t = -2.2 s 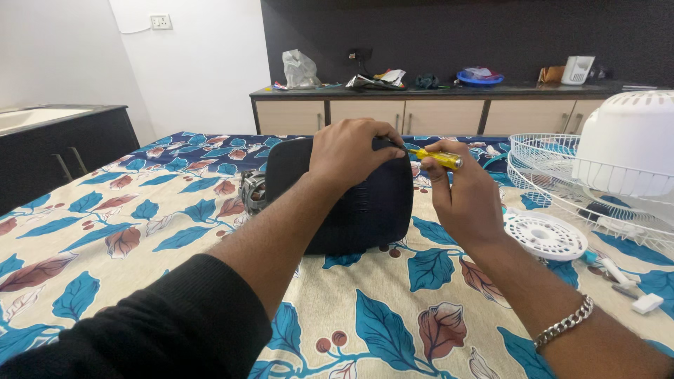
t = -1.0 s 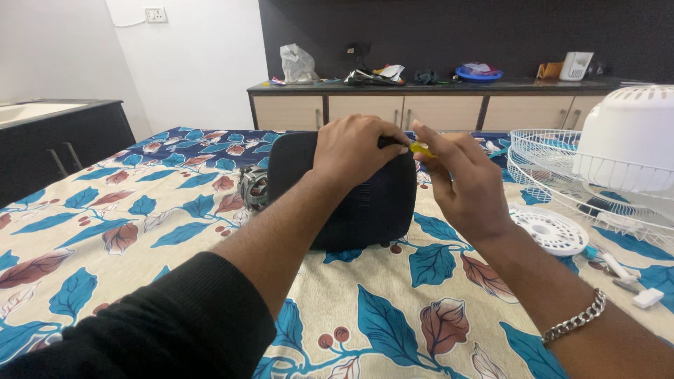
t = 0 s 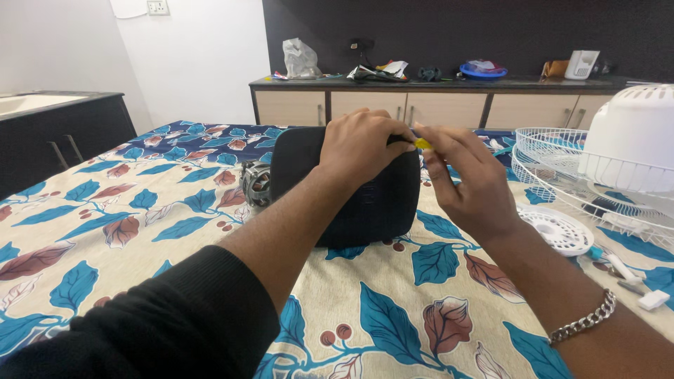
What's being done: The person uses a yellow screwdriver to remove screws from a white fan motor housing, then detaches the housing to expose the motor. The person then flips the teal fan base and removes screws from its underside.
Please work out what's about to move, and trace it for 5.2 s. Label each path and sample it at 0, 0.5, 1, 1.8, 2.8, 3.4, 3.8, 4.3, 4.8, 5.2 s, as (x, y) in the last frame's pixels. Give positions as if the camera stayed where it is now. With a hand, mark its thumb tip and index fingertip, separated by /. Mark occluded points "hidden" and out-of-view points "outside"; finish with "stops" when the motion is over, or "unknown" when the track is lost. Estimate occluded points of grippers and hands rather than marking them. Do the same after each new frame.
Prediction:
yellow screwdriver: (422, 144) (423, 135) (439, 143) hidden hidden (438, 149) (434, 146) (440, 144) (443, 148) (435, 154)
left hand: (412, 150)/(406, 141) (391, 164)/(392, 124) (414, 164)/(404, 137) (412, 158)/(402, 137) (408, 154)/(415, 139) (415, 151)/(414, 141) (416, 149)/(416, 141) (419, 152)/(419, 142) (416, 156)/(414, 145) (417, 156)/(413, 141)
right hand: (425, 155)/(418, 126) (426, 149)/(443, 129) (477, 143)/(458, 141) (427, 151)/(417, 127) (409, 178)/(457, 179) (457, 149)/(444, 131) (429, 163)/(448, 146) (440, 159)/(444, 114) (443, 168)/(445, 137) (445, 158)/(431, 141)

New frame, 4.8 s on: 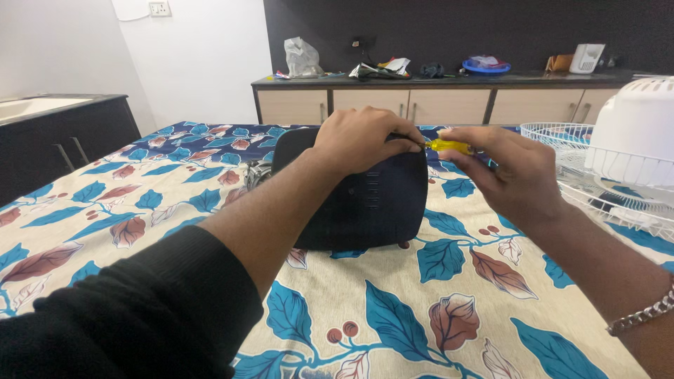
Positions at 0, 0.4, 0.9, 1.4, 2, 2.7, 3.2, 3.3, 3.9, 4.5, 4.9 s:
yellow screwdriver: (443, 145) (436, 151) (442, 150) (437, 145) (436, 148) (443, 160) (430, 154) (433, 153) (430, 144) (432, 141) (436, 142)
right hand: (445, 165)/(446, 134) (446, 155)/(431, 139) (445, 165)/(450, 144) (443, 164)/(434, 137) (436, 171)/(435, 138) (439, 184)/(431, 154) (437, 174)/(424, 146) (439, 171)/(425, 140) (447, 160)/(440, 141) (446, 154)/(439, 130) (443, 153)/(447, 131)

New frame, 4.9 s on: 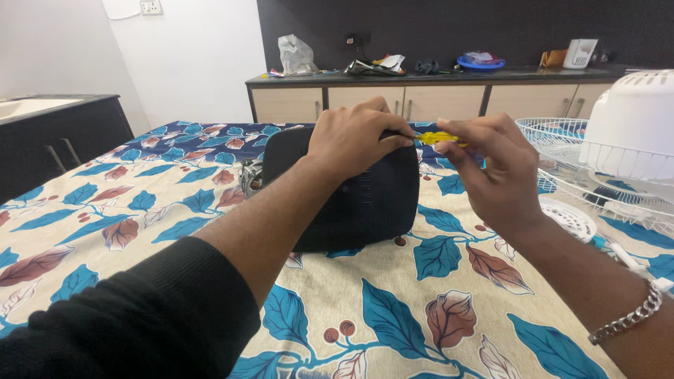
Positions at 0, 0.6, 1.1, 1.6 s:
right hand: (440, 149)/(444, 126) (434, 159)/(434, 134) (429, 149)/(428, 124) (427, 149)/(430, 126)

